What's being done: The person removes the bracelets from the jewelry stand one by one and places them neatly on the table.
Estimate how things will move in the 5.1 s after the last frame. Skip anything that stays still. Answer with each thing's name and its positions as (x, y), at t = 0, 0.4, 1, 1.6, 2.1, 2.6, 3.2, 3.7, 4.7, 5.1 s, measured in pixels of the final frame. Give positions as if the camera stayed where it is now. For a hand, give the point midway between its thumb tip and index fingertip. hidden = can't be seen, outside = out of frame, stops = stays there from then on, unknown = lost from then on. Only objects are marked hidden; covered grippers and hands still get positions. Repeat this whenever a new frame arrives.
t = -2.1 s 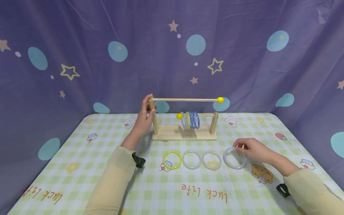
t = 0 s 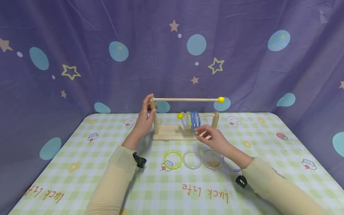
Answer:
pale lavender bracelet: (184, 121) (184, 121) (184, 121) (186, 120) (185, 121) (181, 120) (175, 124) (179, 136) (179, 169) (179, 180)
right hand: (193, 135) (188, 131) (184, 129) (181, 128) (178, 126) (178, 124) (176, 128) (181, 133) (179, 160) (176, 169)

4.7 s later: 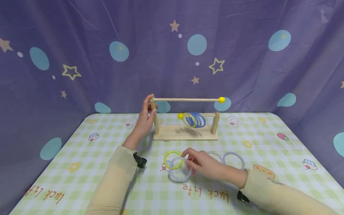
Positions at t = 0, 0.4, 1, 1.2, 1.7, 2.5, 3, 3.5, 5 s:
pale lavender bracelet: (180, 170) (180, 180) (182, 187) (179, 186) (176, 183) stops
right hand: (179, 160) (176, 169) (176, 175) (176, 174) (174, 172) (174, 170) (182, 145) (191, 129) (182, 125)

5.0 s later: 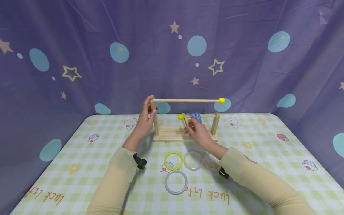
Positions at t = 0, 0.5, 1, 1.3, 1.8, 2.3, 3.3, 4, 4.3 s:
pale yellow bracelet: (186, 121) (179, 123) (183, 136) (191, 145) (197, 161) (201, 179) (202, 185) (198, 182) (198, 182)
right hand: (182, 126) (180, 127) (186, 135) (193, 142) (198, 155) (200, 170) (201, 178) (198, 175) (198, 175)

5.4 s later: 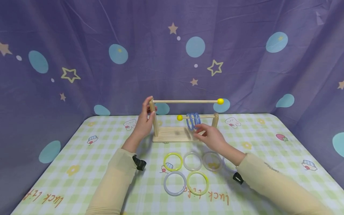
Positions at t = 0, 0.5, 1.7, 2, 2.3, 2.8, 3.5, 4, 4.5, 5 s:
blue bracelet: (190, 122) (189, 122) (182, 122) (183, 126) (189, 130) (203, 139) (224, 165) (226, 176) (224, 181) (223, 183)
right hand: (190, 131) (188, 128) (183, 125) (185, 127) (192, 130) (206, 135) (222, 157) (223, 167) (219, 171) (219, 174)

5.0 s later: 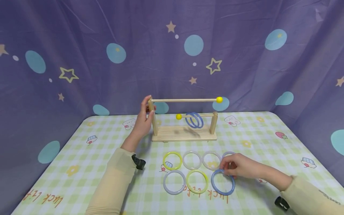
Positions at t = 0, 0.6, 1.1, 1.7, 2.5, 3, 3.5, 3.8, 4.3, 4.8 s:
blue bracelet: (192, 121) (192, 121) (192, 121) (192, 121) (192, 121) (190, 121) (188, 121) (185, 121) (179, 121) (182, 125)
right hand: (218, 172) (218, 173) (216, 169) (206, 140) (197, 126) (192, 126) (188, 124) (184, 124) (181, 123) (184, 125)

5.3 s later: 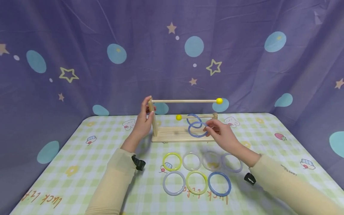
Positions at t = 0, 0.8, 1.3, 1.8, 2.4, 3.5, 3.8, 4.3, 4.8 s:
blue bracelet: (198, 130) (233, 143) (245, 162) (248, 174) (248, 186) (242, 184) stops
right hand: (201, 127) (236, 140) (246, 156) (247, 166) (243, 176) (237, 173) (232, 162) (214, 143) (201, 129)

